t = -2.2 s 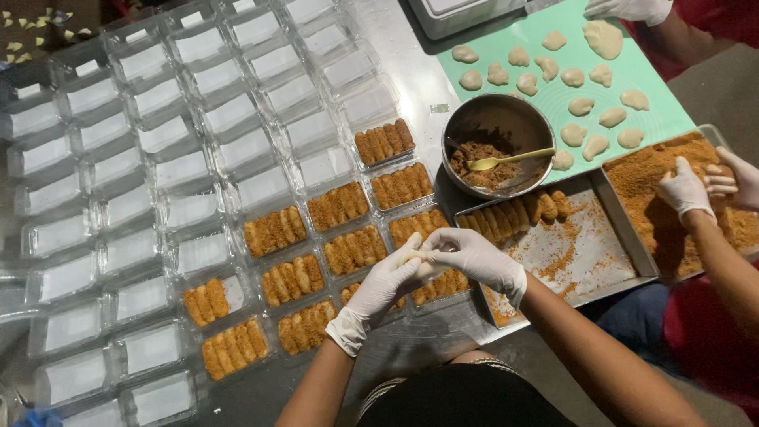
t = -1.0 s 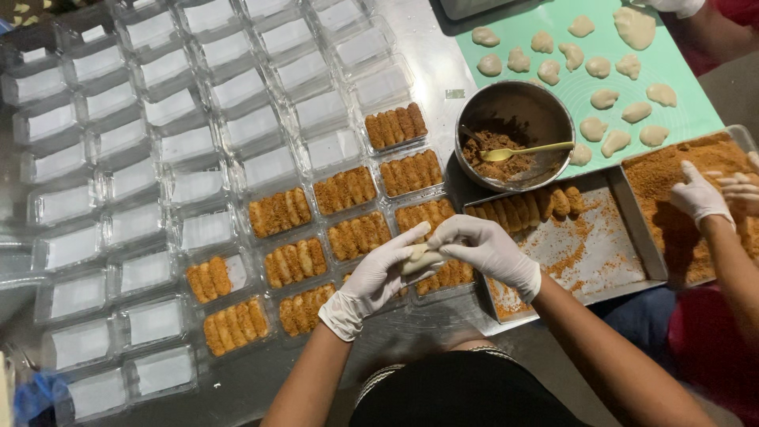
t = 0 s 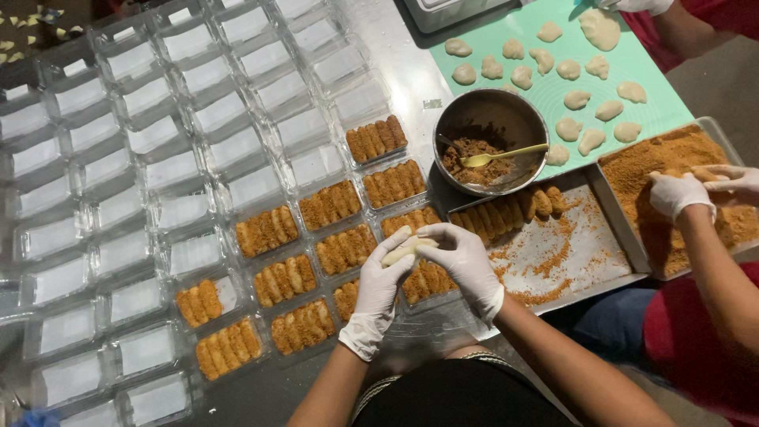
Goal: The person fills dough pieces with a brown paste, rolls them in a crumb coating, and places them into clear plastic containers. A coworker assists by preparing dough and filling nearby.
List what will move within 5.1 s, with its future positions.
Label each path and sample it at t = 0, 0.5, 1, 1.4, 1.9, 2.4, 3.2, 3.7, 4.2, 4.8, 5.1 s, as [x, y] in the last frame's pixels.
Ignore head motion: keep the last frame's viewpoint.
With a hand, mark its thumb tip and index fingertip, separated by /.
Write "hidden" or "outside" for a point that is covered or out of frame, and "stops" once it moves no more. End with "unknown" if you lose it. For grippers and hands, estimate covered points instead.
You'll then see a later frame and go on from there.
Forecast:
filled dough roll: [406, 249] [412, 244] [407, 254] [398, 265] [408, 262] [418, 259] [425, 292] [426, 287] [429, 274] [412, 275] [405, 259]
left hand: [410, 255]/[407, 231] [399, 247]/[397, 228] [416, 261]/[402, 230] [406, 270]/[399, 242] [429, 278]/[402, 254] [394, 247]/[387, 231] [432, 292]/[439, 286] [411, 262]/[436, 268] [416, 258]/[438, 257] [403, 269]/[419, 268] [388, 266]/[405, 249]
right hand: [422, 248]/[420, 235] [427, 247]/[429, 212] [427, 264]/[419, 246] [414, 283]/[405, 267] [409, 283]/[399, 264] [413, 265]/[406, 261] [420, 269]/[417, 268] [438, 277]/[421, 258] [439, 264]/[435, 251] [420, 287]/[406, 255] [417, 270]/[414, 243]

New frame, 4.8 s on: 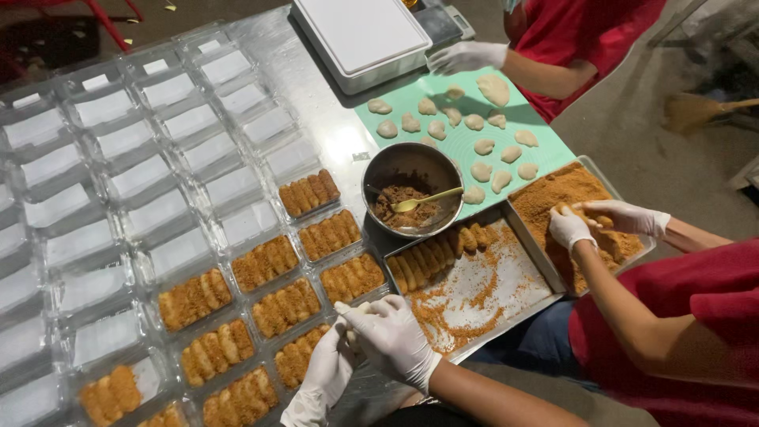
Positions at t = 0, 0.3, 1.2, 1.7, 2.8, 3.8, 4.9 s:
filled dough roll: [350, 324] [343, 308] [347, 317] [354, 299] [396, 311] [388, 302] [388, 310]
left hand: [343, 318]/[359, 315] [326, 316]/[343, 297] [320, 301]/[345, 277] [355, 305]/[349, 274] [391, 321]/[389, 304] [378, 313]/[380, 289] [367, 313]/[367, 293]
right hand: [357, 335]/[341, 304] [354, 318]/[349, 291] [347, 333]/[341, 298] [356, 315]/[353, 279] [402, 322]/[394, 298] [396, 325]/[388, 292] [382, 324]/[373, 309]

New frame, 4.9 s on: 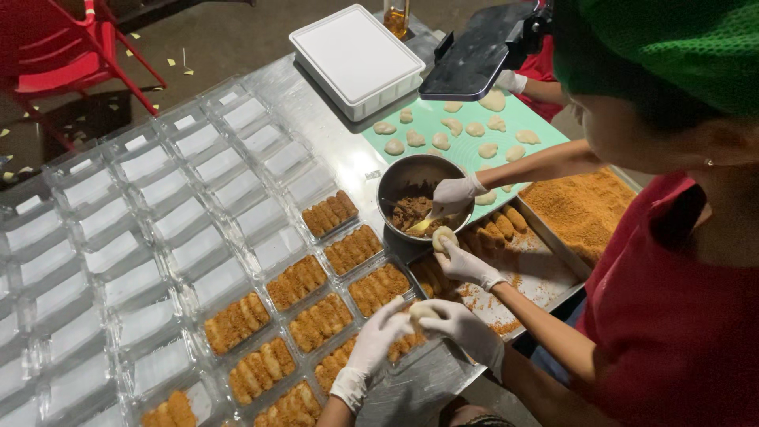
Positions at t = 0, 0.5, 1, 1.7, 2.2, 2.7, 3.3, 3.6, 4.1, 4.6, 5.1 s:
filled dough roll: [423, 312] [405, 310] [404, 297] [369, 292] [373, 290] [388, 290] [461, 306] [476, 310] [475, 307] stops
left hand: [404, 318]/[401, 300] [384, 293]/[404, 278] [368, 302]/[373, 282] [360, 300]/[364, 291] [359, 294]/[370, 286] [366, 293]/[377, 287] [448, 308]/[456, 294] [463, 304]/[464, 303] [461, 303]/[467, 297] [461, 310]/[468, 296] [462, 317]/[468, 297]
right hand: [419, 324]/[409, 312] [394, 313]/[401, 278] [418, 273]/[389, 282] [379, 305]/[375, 274] [372, 304]/[373, 271] [387, 299]/[390, 275] [460, 319]/[463, 298] [474, 321]/[473, 302] [479, 317]/[477, 301] [473, 319]/[476, 299] [470, 319]/[468, 296]

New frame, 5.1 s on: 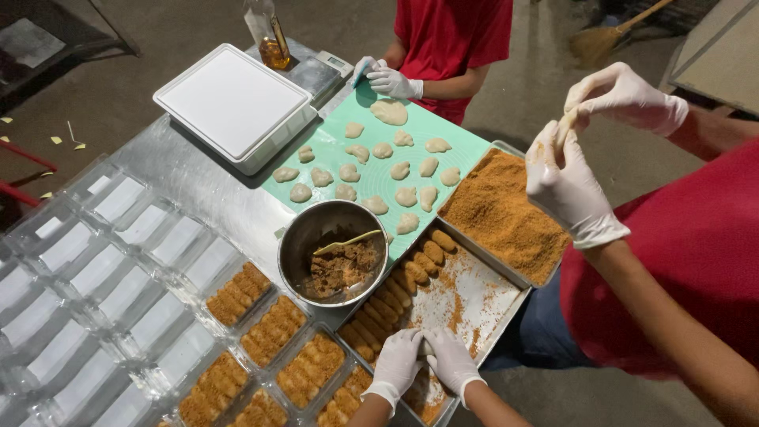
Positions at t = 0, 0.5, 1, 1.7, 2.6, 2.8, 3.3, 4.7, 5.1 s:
filled dough roll: [425, 348] [423, 351] [415, 355] [414, 352] [472, 269] [483, 252] [485, 253] hidden hidden
left hand: [420, 363]/[421, 338] [415, 361]/[417, 336] [410, 378]/[407, 343] [409, 374]/[410, 341] [371, 381]/[365, 355] [363, 383]/[356, 357] [377, 374]/[373, 349] [385, 372]/[384, 351] [382, 374]/[382, 353]
right hand: [430, 360]/[422, 335] [431, 362]/[426, 337] [429, 367]/[419, 337] [421, 367]/[418, 339] [483, 237]/[490, 229] [493, 237]/[499, 227] [486, 251]/[481, 244] [479, 267]/[469, 251] [521, 267]/[519, 255]

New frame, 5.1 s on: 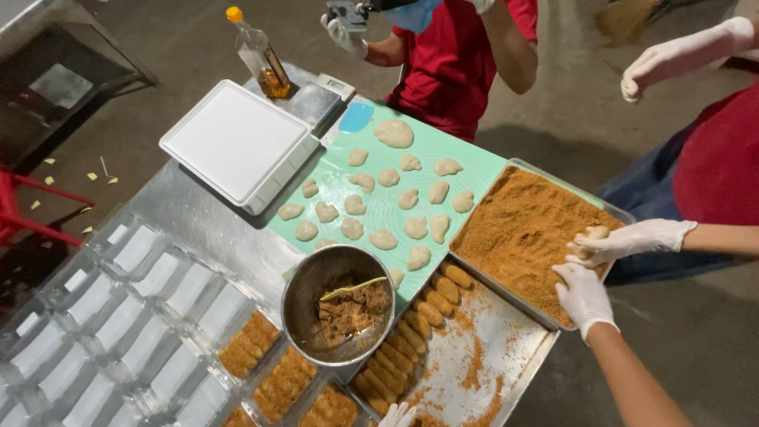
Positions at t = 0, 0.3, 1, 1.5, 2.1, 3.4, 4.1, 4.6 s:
left hand: [416, 408]/[413, 386] [422, 425]/[420, 400] outside/[436, 405] outside [503, 373]/[484, 355] [502, 371]/[491, 351] [501, 383]/[496, 374] [498, 403]/[491, 396]
right hand: [560, 278]/[557, 263] [530, 267]/[527, 260] [549, 283]/[545, 262] [572, 271]/[570, 262] [534, 293]/[519, 271] [563, 257]/[557, 247] [536, 278]/[529, 260] [545, 281]/[525, 262]

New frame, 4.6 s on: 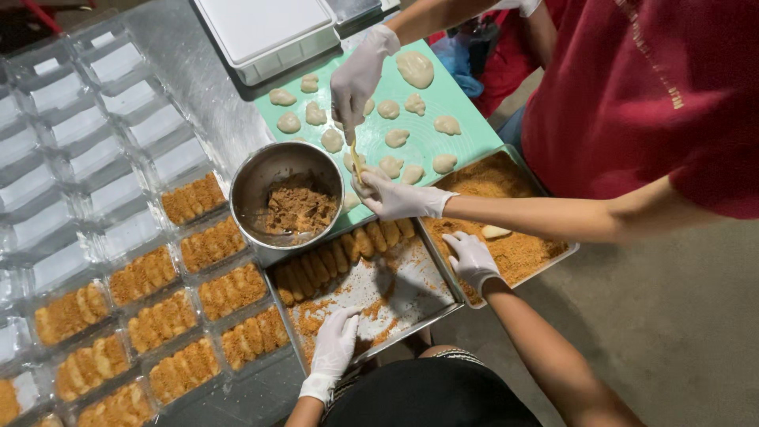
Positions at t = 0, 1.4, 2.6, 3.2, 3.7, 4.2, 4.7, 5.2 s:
filled dough roll: hidden [470, 243] [468, 255] [470, 251] [372, 277] [325, 296] [281, 314] [295, 306]
left hand: [356, 319]/[355, 314] [416, 292]/[419, 286] [452, 260]/[457, 246] [461, 259]/[464, 244] [375, 290]/[364, 271] [297, 322]/[279, 316] [289, 325]/[258, 316] [307, 326]/[287, 304]
right hand: [452, 258]/[447, 236] [459, 249]/[457, 239] [478, 264]/[476, 249] [475, 260]/[472, 241] [383, 285]/[370, 271] [288, 301]/[275, 304] [295, 318]/[289, 298] [304, 307]/[300, 292]

